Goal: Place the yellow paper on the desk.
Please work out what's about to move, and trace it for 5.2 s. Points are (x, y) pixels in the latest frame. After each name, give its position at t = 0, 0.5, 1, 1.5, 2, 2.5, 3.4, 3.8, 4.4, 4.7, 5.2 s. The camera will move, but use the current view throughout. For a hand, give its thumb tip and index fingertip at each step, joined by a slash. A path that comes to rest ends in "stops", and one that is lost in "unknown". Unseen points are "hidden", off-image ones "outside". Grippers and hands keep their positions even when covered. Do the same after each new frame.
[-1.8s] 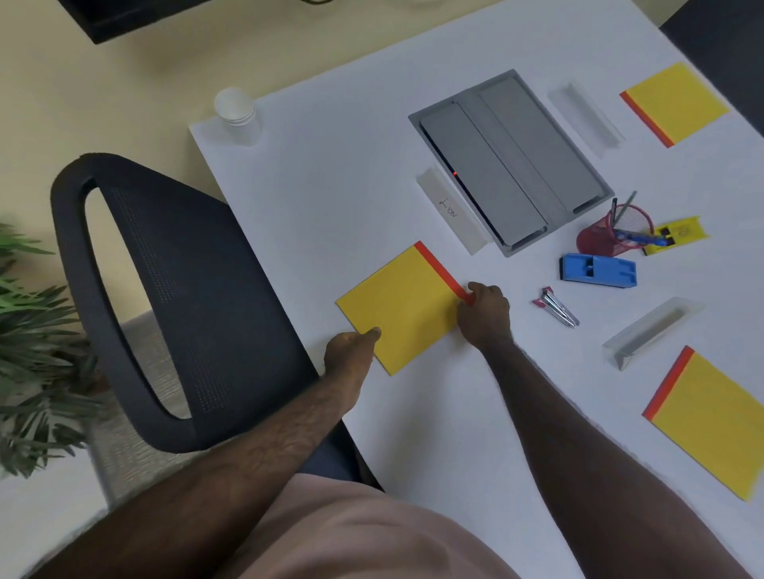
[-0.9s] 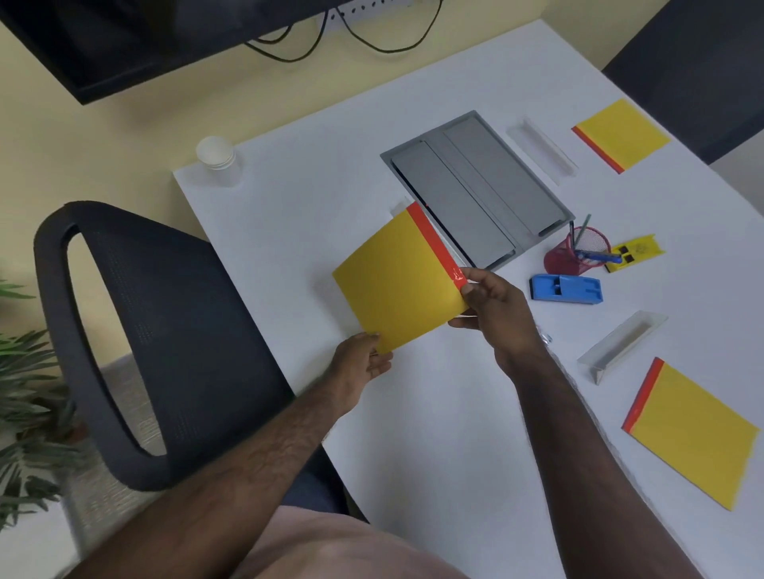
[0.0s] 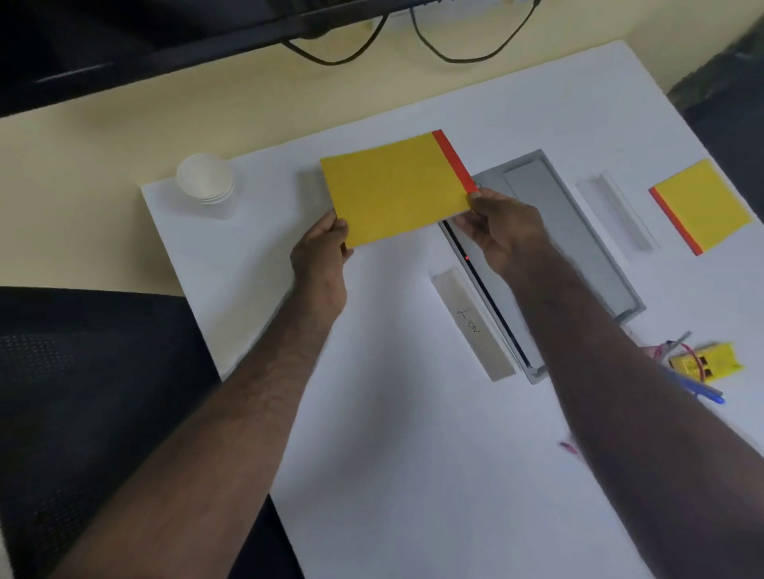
yellow notepad with red spine: (396, 187) (376, 154) (363, 151) stops
yellow notepad with red spine: outside outside outside outside outside outside outside outside outside (690, 527) (574, 314)
left hand: (343, 226)/(338, 213) (336, 192)/(335, 177) (345, 191)/(336, 184) (448, 266)/(438, 235) (623, 492)/(625, 456) outside outside outside outside (680, 545)/(687, 490) (508, 377)/(496, 361)
right hand: (468, 203)/(463, 197) (435, 170)/(439, 164) (445, 179)/(454, 167) (498, 307)/(523, 275) (638, 537)/(674, 515) outside outside outside outside outside (682, 405)/(677, 385)

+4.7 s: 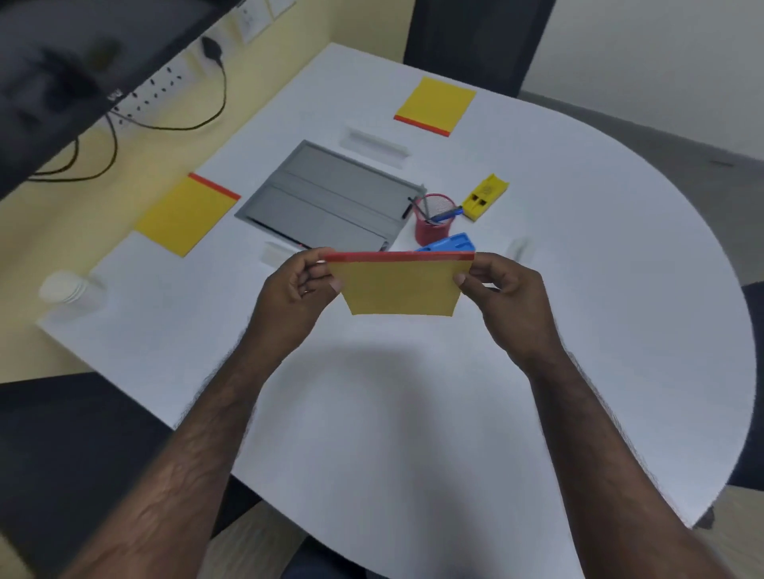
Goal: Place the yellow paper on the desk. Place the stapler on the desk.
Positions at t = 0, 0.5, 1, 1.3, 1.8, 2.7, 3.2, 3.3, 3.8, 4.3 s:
yellow notepad with red spine: (400, 282) (276, 214) (214, 203) (192, 210) (181, 211) stops
small metal and pink stapler: (419, 301) (419, 301) (419, 301) (419, 301) (419, 301) (419, 301) (419, 301) (419, 301) (410, 301) (337, 237)
left hand: (340, 284)/(332, 256) (264, 272)/(266, 271) (204, 262)/(200, 248) (171, 254)/(168, 247) (158, 250)/(152, 242) (199, 271)/(182, 262) (269, 320)/(253, 303) (273, 325)/(257, 307) (249, 296)/(237, 283) (238, 254)/(227, 236)
right hand: (462, 276)/(455, 258) (312, 217)/(316, 210) (241, 195)/(236, 189) (225, 206)/(219, 203) (213, 208)/(211, 206) (266, 242)/(269, 227) (396, 306)/(395, 287) (406, 315)/(404, 293) (408, 305)/(407, 293) (333, 239)/(327, 223)

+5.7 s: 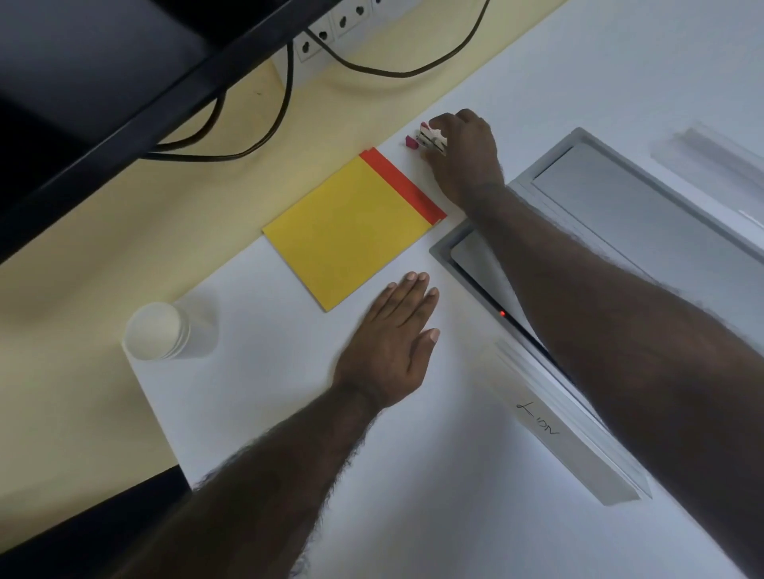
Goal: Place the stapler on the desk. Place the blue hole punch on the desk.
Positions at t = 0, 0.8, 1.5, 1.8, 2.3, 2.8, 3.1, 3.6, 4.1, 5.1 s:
blue hole punch: outside outside outside outside outside (707, 395) (584, 224) (480, 109) (463, 115) (473, 124)
left hand: (429, 328)/(428, 287) (429, 328)/(427, 288) (434, 333)/(430, 288) (435, 333)/(430, 288) (437, 334)/(431, 289) (435, 333)/(429, 290) (432, 329)/(428, 290) (431, 326)/(426, 288) (431, 327)/(426, 288) (489, 281)/(486, 236)
right hand: (431, 148)/(437, 122) (677, 389)/(694, 371) outside outside (740, 524)/outside (673, 438)/(731, 417) (588, 283)/(612, 237) (502, 152)/(499, 117) (483, 146)/(487, 101) outside

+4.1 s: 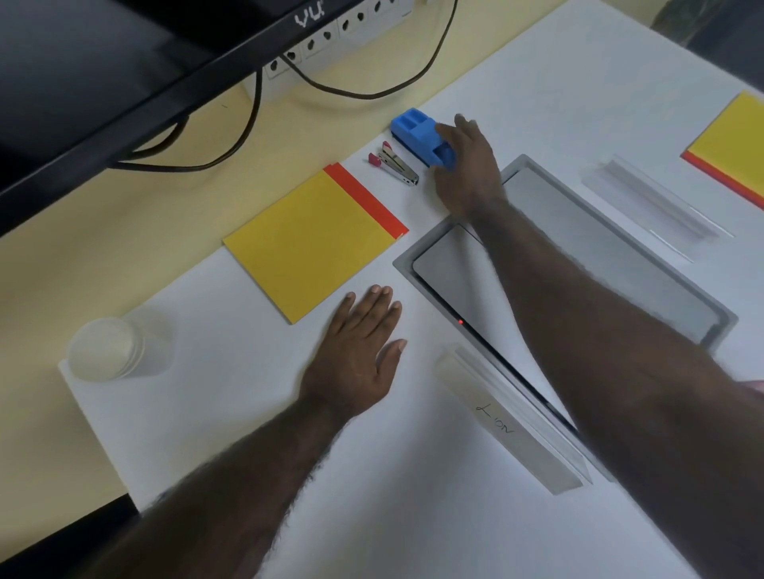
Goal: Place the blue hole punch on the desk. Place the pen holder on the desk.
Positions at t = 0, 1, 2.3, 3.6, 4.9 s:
red mesh pen holder: outside outside (595, 167) (491, 122) (491, 122)
left hand: (397, 338)/(391, 300) (450, 294)/(446, 251) (454, 290)/(449, 247) (456, 292)/(445, 254) outside
right hand: (442, 168)/(444, 126) (736, 445)/outside (560, 178)/(616, 148) (603, 285)/(639, 254) outside

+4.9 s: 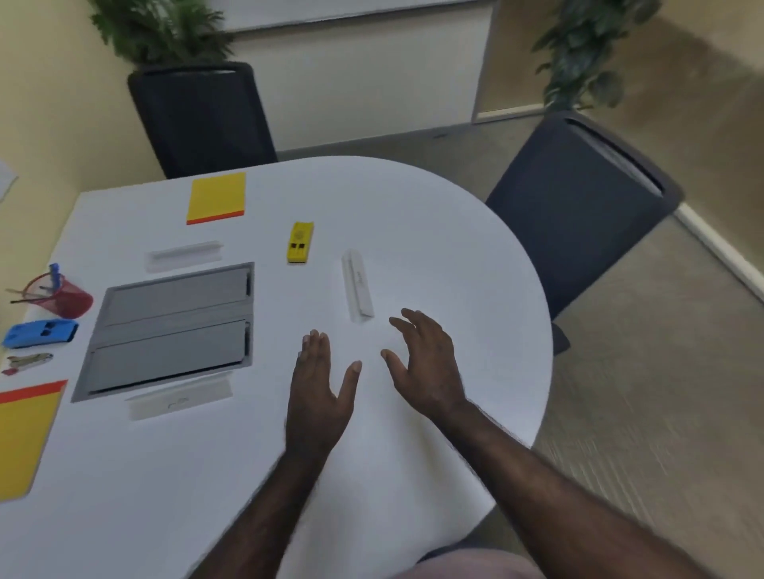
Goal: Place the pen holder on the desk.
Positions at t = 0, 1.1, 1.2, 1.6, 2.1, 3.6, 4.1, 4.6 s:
left hand: (356, 370)/(323, 339) (753, 463)/(731, 400) outside outside outside (657, 79)/(634, 68) (575, 60)/(555, 54) (491, 52)/(471, 48)
right hand: (390, 352)/(399, 321) outside outside outside outside (678, 76)/(679, 66) (587, 51)/(586, 40) (500, 43)/(494, 35)

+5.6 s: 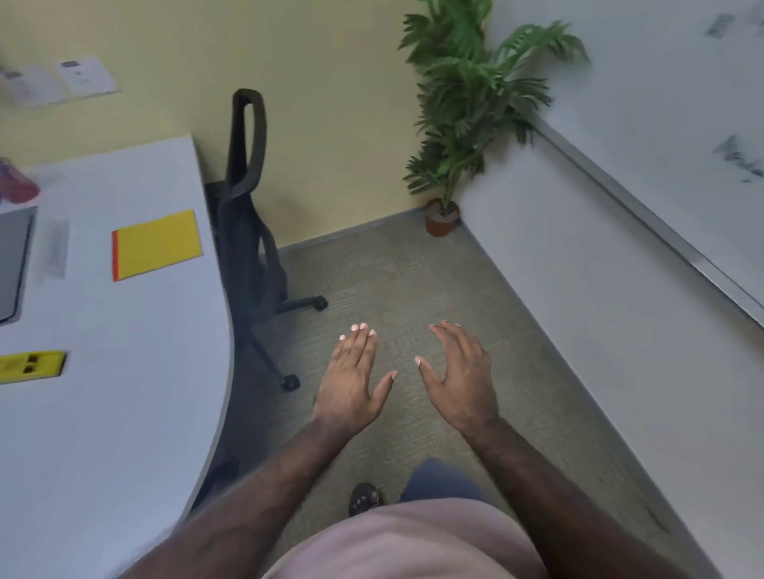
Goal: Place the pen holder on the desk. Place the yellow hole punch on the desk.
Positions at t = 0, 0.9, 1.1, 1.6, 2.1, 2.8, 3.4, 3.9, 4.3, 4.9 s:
yellow hole punch: (31, 365) (31, 365) (31, 365) (31, 365) (10, 366) outside (14, 179) (20, 157) (18, 163) outside
left hand: (389, 371)/(366, 333) (245, 298)/(203, 295) (200, 298)/(159, 297) (101, 339)/(56, 352) (69, 374)/(28, 393) (22, 354)/outside outside outside outside outside
right hand: (419, 357)/(433, 325) (224, 264)/(212, 241) (175, 267)/(162, 245) (70, 309)/(58, 293) (17, 364)/outside (2, 318)/outside (19, 195)/(24, 182) (19, 169)/(33, 158) (18, 173)/(37, 163) (85, 213)/(80, 203)

